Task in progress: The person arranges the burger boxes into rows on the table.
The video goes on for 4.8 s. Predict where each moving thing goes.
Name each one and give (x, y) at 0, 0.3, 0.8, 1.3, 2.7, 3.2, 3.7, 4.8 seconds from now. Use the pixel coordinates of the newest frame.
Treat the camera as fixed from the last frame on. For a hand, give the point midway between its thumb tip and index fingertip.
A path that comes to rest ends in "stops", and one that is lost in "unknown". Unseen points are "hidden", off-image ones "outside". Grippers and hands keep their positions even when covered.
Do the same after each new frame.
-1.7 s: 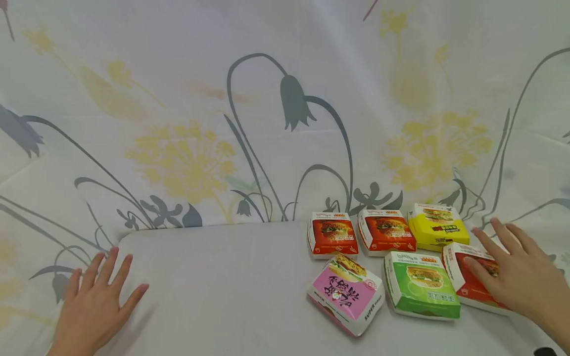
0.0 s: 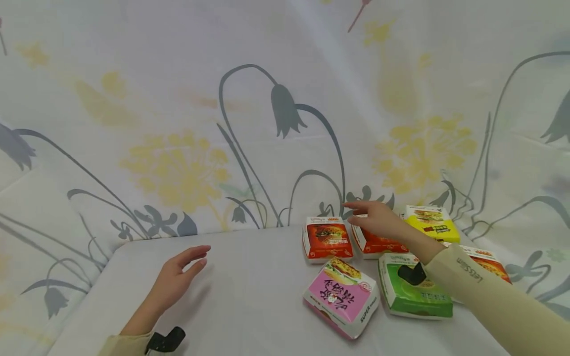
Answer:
small red burger box: (327, 239) (327, 239) (327, 240) (316, 241) (279, 247) (265, 250) (252, 254) (231, 258)
left hand: (213, 253) (222, 251) (234, 255) (242, 256) (261, 238) (253, 238) (241, 241) (220, 245)
right hand: (348, 212) (339, 219) (333, 223) (322, 226) (285, 231) (273, 233) (266, 237) (245, 243)

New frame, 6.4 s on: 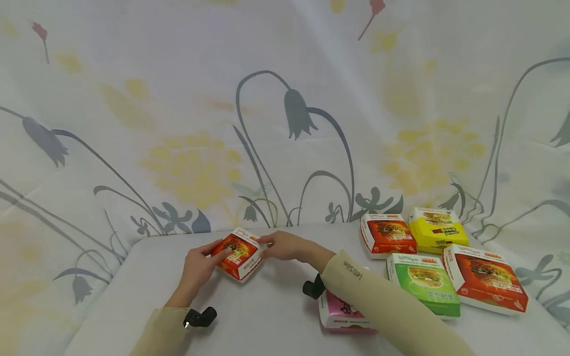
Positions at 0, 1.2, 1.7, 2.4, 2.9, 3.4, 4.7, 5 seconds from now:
right hand: (260, 249) (258, 257) (258, 235) (258, 248) (258, 255) (259, 254) (341, 266) (340, 271)

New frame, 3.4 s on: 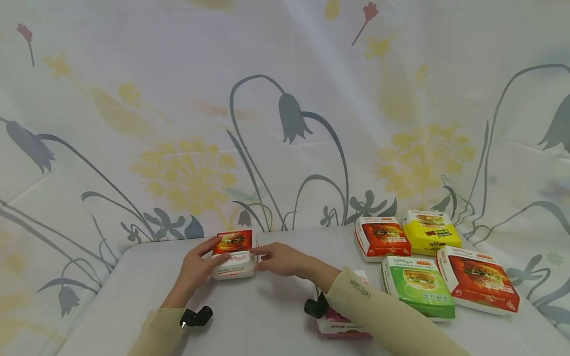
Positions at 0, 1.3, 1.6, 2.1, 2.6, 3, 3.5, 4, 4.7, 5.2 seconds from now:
pink burger box: (344, 311) (344, 311) (345, 302) (326, 306) (301, 313) (284, 315) (262, 315) (248, 315) (243, 317) (239, 317)
right hand: (255, 259) (337, 270) (336, 275) (323, 278) (301, 285) (286, 287) (265, 287) (252, 288) stops

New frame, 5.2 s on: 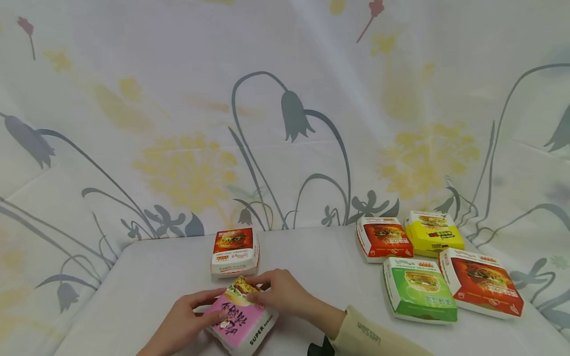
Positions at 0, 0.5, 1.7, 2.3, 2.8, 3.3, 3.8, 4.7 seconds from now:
pink burger box: (239, 316) (240, 319) (233, 317) (229, 313) (228, 307) (227, 302) stops
left hand: (232, 299) (235, 294) (225, 296) (220, 288) (222, 275) (222, 270) (223, 277) (224, 278)
right hand: (248, 289) (250, 285) (250, 293) (254, 300) (255, 302) (247, 294) (241, 298) (271, 283)

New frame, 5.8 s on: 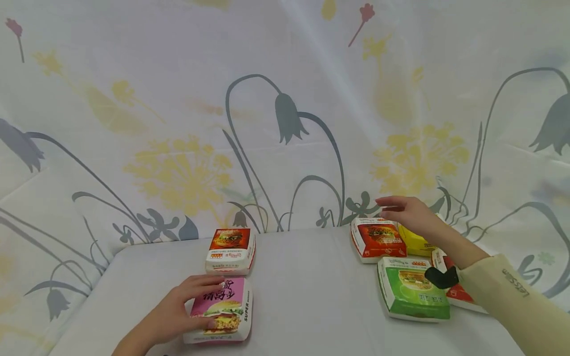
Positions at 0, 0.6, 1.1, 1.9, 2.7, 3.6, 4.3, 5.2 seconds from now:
small red burger box: (378, 239) (378, 239) (378, 239) (357, 243) (320, 251) (299, 251) (294, 249) (292, 249)
left hand: (226, 299) (227, 301) (227, 301) (226, 301) (227, 301) (227, 291) (260, 242) (287, 246)
right hand: (378, 208) (381, 220) (378, 225) (356, 228) (322, 236) (303, 236) stops

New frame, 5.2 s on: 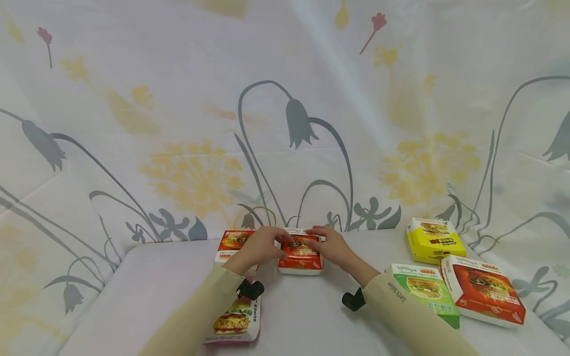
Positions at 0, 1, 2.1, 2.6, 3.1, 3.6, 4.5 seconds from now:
right hand: (308, 236) (310, 242) (309, 243) (315, 249) (316, 256) (315, 251) (314, 248)

